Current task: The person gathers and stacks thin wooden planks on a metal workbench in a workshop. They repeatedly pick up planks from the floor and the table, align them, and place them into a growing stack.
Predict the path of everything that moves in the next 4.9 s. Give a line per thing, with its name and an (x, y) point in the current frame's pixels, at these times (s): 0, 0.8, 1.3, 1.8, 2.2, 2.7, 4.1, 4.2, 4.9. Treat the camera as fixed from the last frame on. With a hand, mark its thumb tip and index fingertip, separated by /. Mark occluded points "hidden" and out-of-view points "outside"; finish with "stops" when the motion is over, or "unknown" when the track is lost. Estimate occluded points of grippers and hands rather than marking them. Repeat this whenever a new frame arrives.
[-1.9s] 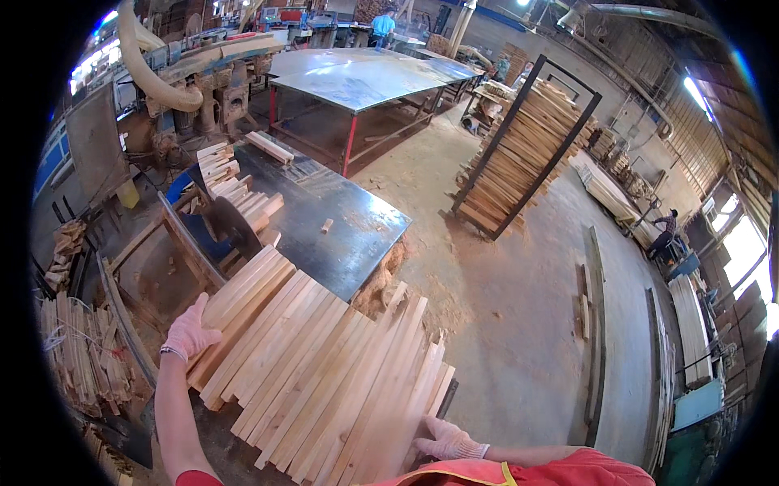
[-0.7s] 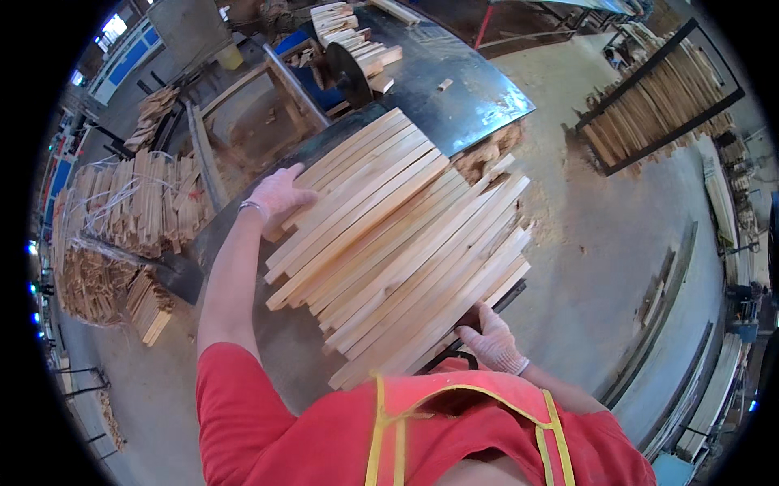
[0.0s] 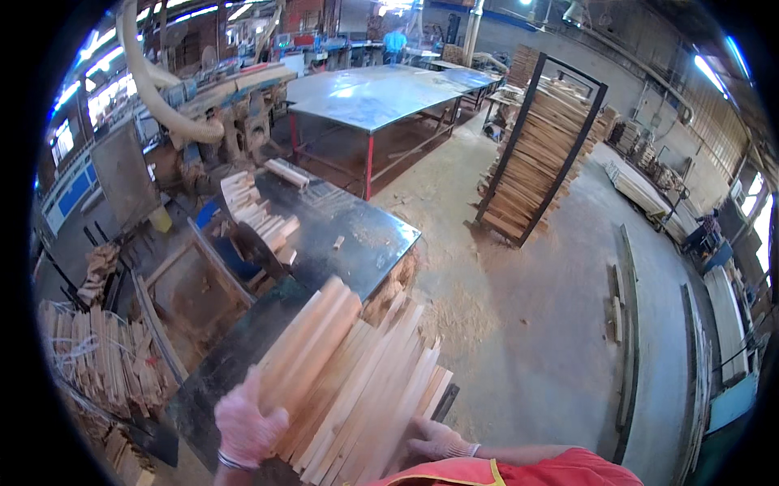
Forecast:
large batch of pale wooden planks: (347, 383) (344, 404) (349, 394) (324, 396) (324, 396) (324, 396) (317, 370) (315, 368) (323, 377)
bundle of narrow wooden planks: (371, 395) (371, 395) (382, 402) (372, 396) (226, 293) (282, 314) (273, 311) (272, 308) (269, 318)
left hand: (279, 414)/(253, 371) (286, 436)/(270, 407) (354, 425)/(323, 399) (351, 401)/(318, 379) (199, 272)/(191, 266) (260, 302)/(255, 300) (252, 324)/(238, 295) (251, 322)/(241, 296) (240, 340)/(229, 308)
right hand: (409, 445)/(404, 423) (406, 450)/(398, 430) (404, 436)/(397, 426) (393, 416)/(384, 418) (233, 306)/(238, 313) (276, 335)/(273, 339) (424, 379)/(413, 367) (423, 382)/(412, 371) (447, 394)/(436, 384)

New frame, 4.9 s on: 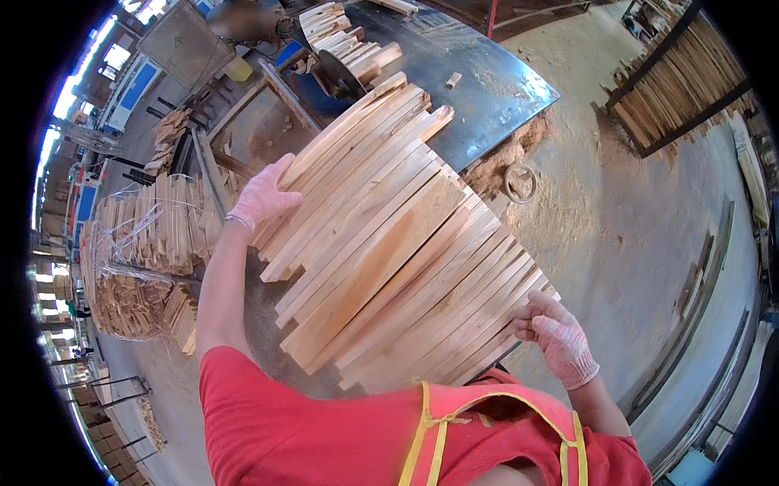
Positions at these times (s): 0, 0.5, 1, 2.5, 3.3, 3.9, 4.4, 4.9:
large batch of pale wooden planks: (396, 249) (391, 252) (396, 244) (362, 205) (337, 176) (330, 161) (322, 156) (317, 145)
bundle of narrow wooden planks: (341, 164) (345, 169) (354, 168) (334, 138) hidden hidden hidden hidden
dark metal sliding saw table: (265, 343) (265, 343) (265, 343) (274, 322) (277, 293) (272, 277) (261, 270) (258, 257)
left hand: (299, 194)/(290, 154) (307, 167)/(285, 158) (323, 157)/(312, 158) (294, 130)/(284, 134) (271, 107)/(261, 103) (269, 97)/(255, 94) (266, 100)/(249, 92) (264, 100)/(249, 93)
right hand: (539, 320)/(529, 295) (508, 331)/(512, 301) (472, 345)/(463, 328) (416, 296)/(409, 279) (369, 243)/(361, 227) (351, 224)/(343, 207) (339, 212)/(334, 198) (334, 205)/(326, 192)

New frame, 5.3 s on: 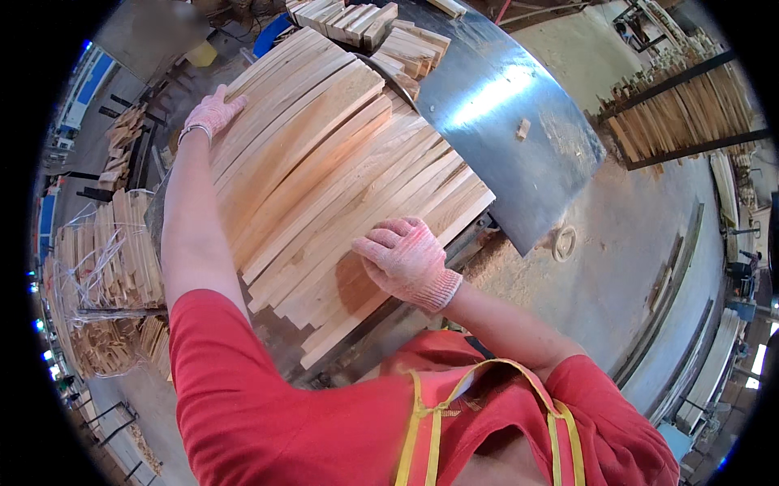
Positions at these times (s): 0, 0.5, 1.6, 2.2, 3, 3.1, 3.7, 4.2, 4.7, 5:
large batch of pale wooden planks: (335, 176) (313, 164) (341, 187) (324, 166) (319, 152) (315, 151) (312, 138) (308, 138) (342, 194) (398, 258)
dark metal sliding saw table: (274, 334) (258, 321) (278, 326) (245, 306) (244, 296) (244, 295) (237, 273) (237, 273) (273, 332) (316, 384)
left hand: (244, 99)/(222, 86) (235, 86)/(215, 73) (252, 103)/(225, 89) (234, 91)/(213, 78) (234, 83)/(215, 71) (230, 83)/(212, 72) (226, 72)/(209, 64) (223, 75)/(207, 66) (247, 115)/(227, 103) (277, 172)/(249, 150)
right hand: (370, 260)/(361, 246) (349, 232)/(339, 214) (345, 306)/(334, 288) (343, 263)/(337, 246) (334, 242)/(329, 224) (329, 239)/(324, 222) (311, 210)/(308, 197) (311, 216)/(305, 195) (381, 298)/(373, 279) (441, 363)/(434, 350)

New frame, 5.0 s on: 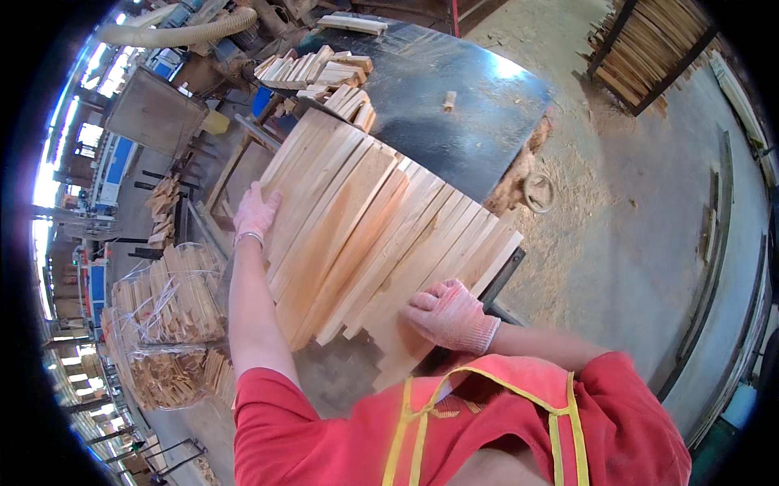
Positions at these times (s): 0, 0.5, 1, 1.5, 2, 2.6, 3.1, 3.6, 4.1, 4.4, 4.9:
large batch of pale wooden planks: (371, 237) (441, 265) (448, 276) (405, 279) (407, 310) (417, 330) (407, 328) stops
dark metal sliding saw table: (335, 371) (283, 373) (541, 347) stops
bundle of wide wooden planks: hidden hidden hidden hidden hidden (418, 336) (394, 356) (418, 356) (470, 285) (519, 139) (505, 137)
left hand: (278, 195)/(257, 184) (344, 237)/(304, 218) (350, 249)/(318, 234) (302, 288)/(279, 286) (354, 399)/(351, 400) (352, 410)/(340, 416) (421, 376)/(391, 378) (396, 415)/(400, 384) (457, 357)/(465, 314) (516, 164)/(520, 152) (500, 138)/(478, 149)
right hand: (420, 326)/(411, 313) (501, 359)/(488, 348) (548, 346)/(564, 318) (523, 294)/(524, 269) (474, 217)/(472, 190) (490, 245)/(478, 207) (421, 384)/(410, 321) (422, 367)/(409, 356) (517, 242)/(470, 276) (567, 99)/(524, 121) (529, 110)/(517, 128)

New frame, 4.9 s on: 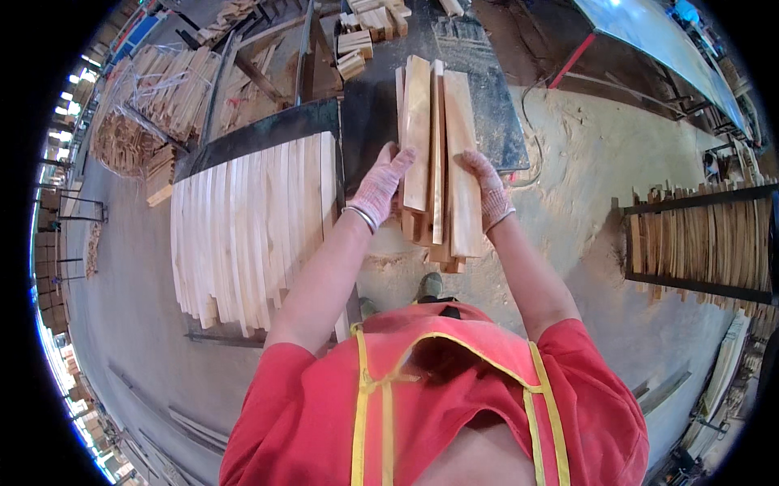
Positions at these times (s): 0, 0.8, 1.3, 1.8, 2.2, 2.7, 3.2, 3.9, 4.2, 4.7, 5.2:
wooden plank with a dark knot: hidden (423, 142) (422, 146) (422, 146) (449, 137) (326, 207) (279, 120) (302, 116) (303, 115) (306, 111) (300, 112)
flat tan wooden plank: hidden hidden (436, 150) (436, 150) (431, 146) (426, 141) (421, 137) (446, 138) (442, 138) (339, 175) (371, 172)
left hand: (413, 150)/(406, 149) (421, 174)/(389, 145) (409, 186)/(377, 152) (435, 261)/(435, 263) (458, 263)/(464, 223) (297, 234)/(303, 194) (253, 140)/(254, 126) (277, 132)/(278, 121) (276, 131)/(277, 120) stops
right hand: (468, 152)/(451, 159) (473, 133)/(453, 138) (471, 139)/(481, 128) (478, 212)/(474, 196) (464, 162)/(454, 152) (444, 274)/(409, 225) (419, 181)/(434, 159) (450, 184)/(468, 171) (446, 181)/(464, 170) (339, 243)/(368, 206) (369, 228)/(387, 201)

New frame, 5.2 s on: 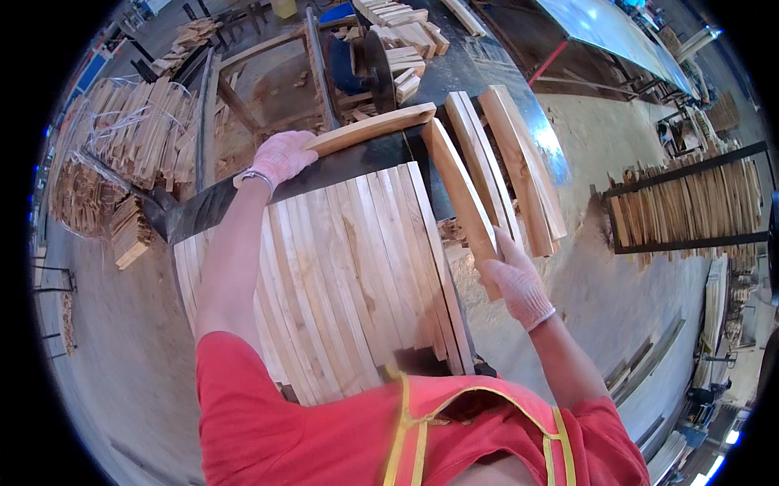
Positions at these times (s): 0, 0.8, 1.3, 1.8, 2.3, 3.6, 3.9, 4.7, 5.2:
large batch of pale wooden planks: (329, 279) (317, 246) (347, 234) stops
dark metal sliding saw table: (416, 361) (408, 330) (446, 329) stops
bundle of wide wooden planks: (509, 170) (509, 170) (509, 170) (509, 170) (509, 170) (509, 170) (529, 166) (504, 166) (508, 163)
wooden plank with a dark knot: (341, 139) (313, 104) (353, 96) (441, 165) (456, 174) (449, 169) (449, 169) (435, 171) (484, 157)
flat tan wooden plank: (466, 204) (439, 140) (512, 149) (554, 148) (544, 150) (552, 144) stops
pale-edged wooden plank: hidden hidden hidden (510, 174) (510, 174) (562, 150) (534, 147) (498, 132) (516, 128)
left hand: (314, 155)/(312, 143) (301, 113)/(301, 103) (343, 102)/(351, 101) (457, 169)/(434, 158) (475, 198)/(445, 159) (529, 202)/(492, 171) (545, 220)/(520, 217) (473, 189)/(427, 162) (508, 179)/(474, 152)
right hand: (487, 263)/(486, 232) (457, 177)/(463, 153) (526, 217)/(535, 189) (565, 196)/(570, 175) (547, 193)/(554, 167) (576, 190)/(573, 165) (551, 200)/(549, 174) (510, 181)/(506, 145) (522, 180)/(525, 147)

